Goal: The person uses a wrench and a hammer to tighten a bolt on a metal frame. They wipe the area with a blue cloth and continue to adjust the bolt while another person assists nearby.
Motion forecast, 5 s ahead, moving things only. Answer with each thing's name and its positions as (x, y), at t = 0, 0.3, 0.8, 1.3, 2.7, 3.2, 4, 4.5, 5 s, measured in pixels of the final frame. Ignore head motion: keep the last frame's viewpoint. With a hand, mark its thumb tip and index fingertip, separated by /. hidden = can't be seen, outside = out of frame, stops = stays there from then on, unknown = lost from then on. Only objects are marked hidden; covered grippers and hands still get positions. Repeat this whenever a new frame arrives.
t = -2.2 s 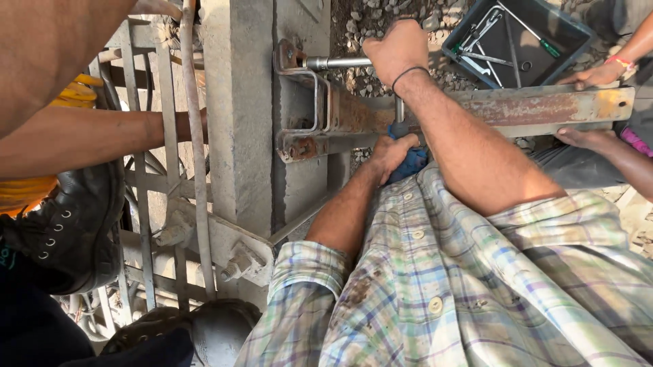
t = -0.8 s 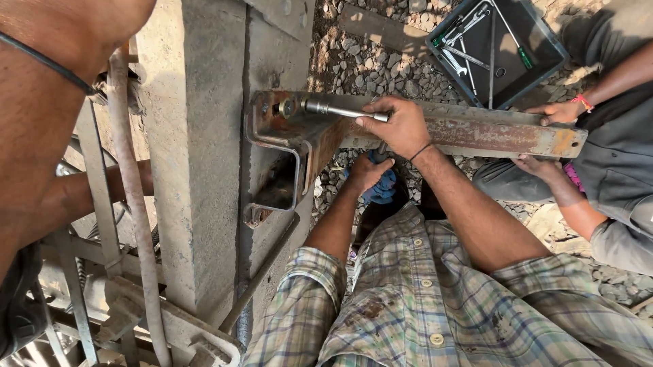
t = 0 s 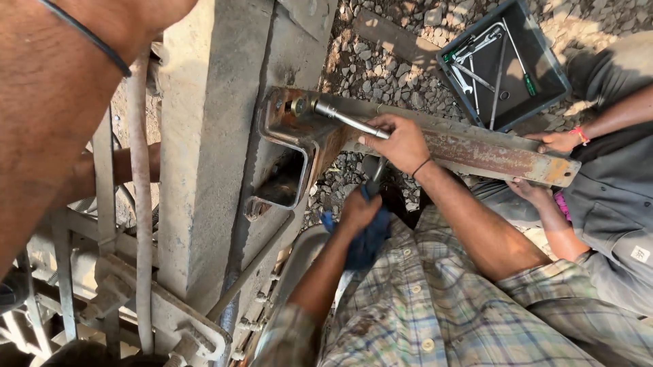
ratchet wrench with grey grip and extension bar: (381, 165) (389, 161) (383, 157) (409, 88) (415, 85) (413, 85) (384, 172) (383, 169) (415, 97)
blue cloth: (365, 234) (364, 238) (372, 229) (358, 292) (390, 146) (389, 146) (367, 131) (368, 129) (381, 140)
left hand: (384, 188)/(374, 181) (389, 213)/(378, 213) (372, 190)/(379, 193) (367, 295)/(380, 278) (357, 99)/(360, 110) (355, 99)/(358, 107) (355, 99)/(357, 111) (355, 94)/(355, 105) (353, 91)/(358, 100)
right hand: (359, 139)/(366, 125) (364, 121)/(370, 119) (386, 171)/(380, 142) (392, 70)/(405, 89) (389, 60)/(404, 84) (388, 58)/(396, 81) (360, 163)/(367, 159) (357, 169)/(374, 161) (393, 73)/(395, 100)

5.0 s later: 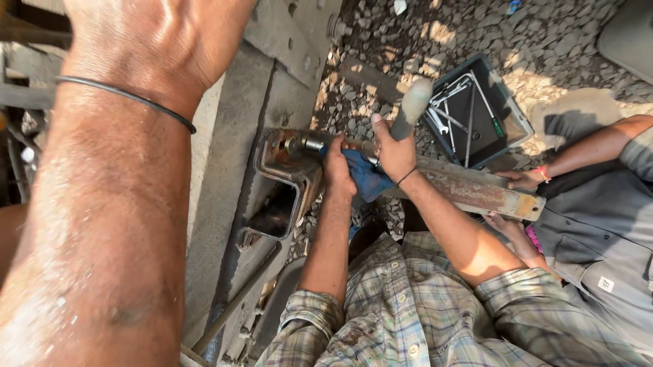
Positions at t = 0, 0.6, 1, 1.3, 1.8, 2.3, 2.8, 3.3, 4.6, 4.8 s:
ratchet wrench with grey grip and extension bar: (396, 138) (388, 130) (387, 135) (388, 135) (390, 132) (393, 143) (383, 178) (393, 179) (400, 129) (399, 128)
blue cloth: (365, 175) (367, 168) (373, 232) (366, 216) (362, 161) (361, 161) (357, 154) (361, 167) (362, 147) (360, 148)
left hand: (339, 131)/(344, 138) (353, 135)/(359, 139) (358, 228)/(369, 216) (355, 209)/(361, 207) (348, 145)/(346, 127) (342, 135)/(351, 139) (341, 133)/(358, 140) (346, 143)/(355, 148) (346, 118)/(356, 127) (346, 118)/(351, 132)
right hand: (376, 117)/(378, 140) (367, 109)/(372, 134) (363, 115)/(372, 140) (360, 115)/(367, 137) (359, 115)/(366, 137) (367, 118)/(375, 145) (352, 177)/(371, 174) (363, 176)/(379, 172) (383, 96)/(395, 114) (387, 87)/(397, 108)

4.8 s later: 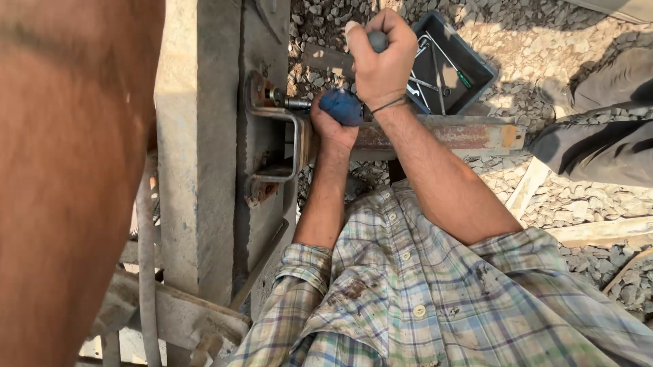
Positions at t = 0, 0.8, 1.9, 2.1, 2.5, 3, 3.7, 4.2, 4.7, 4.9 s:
ratchet wrench with grey grip and extension bar: (374, 69) (370, 107) (370, 99) (368, 72) (376, 74) (363, 61) (383, 64) (379, 86) (371, 74) (373, 108)
left hand: (320, 80)/(328, 92) (316, 87)/(329, 85) (314, 92)/(328, 84) (316, 83)/(331, 74) (322, 90)/(331, 87) (313, 92)/(325, 81) (314, 81)/(328, 73) (319, 91)/(334, 85) (313, 89)/(326, 84) (316, 87)/(329, 78)
right hand: (354, 16)/(369, 39) (336, 73)/(357, 87) (347, 71)/(363, 80) (347, 55)/(363, 65) (356, 28)/(371, 43) outside (370, 22)/(382, 33) unknown

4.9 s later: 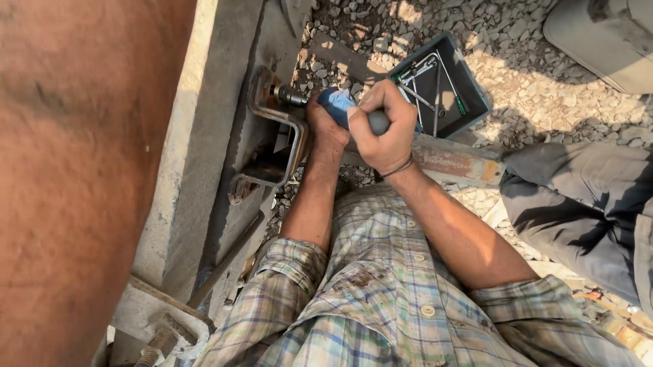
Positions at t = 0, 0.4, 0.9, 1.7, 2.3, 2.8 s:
ratchet wrench with grey grip and extension bar: (373, 122) (379, 93) (382, 90) (376, 171) (377, 213) (426, 101)
blue cloth: (337, 105) (340, 103) (338, 111) (404, 201) (386, 256) (421, 128)
steel socket: (295, 98) (298, 97) (294, 102) (434, 147) outside (450, 188)
left hand: (321, 84)/(336, 79) (327, 72)/(325, 95) (319, 87)/(333, 83) (420, 166)/(415, 167) (399, 219)/(385, 219) (429, 96)/(424, 106)

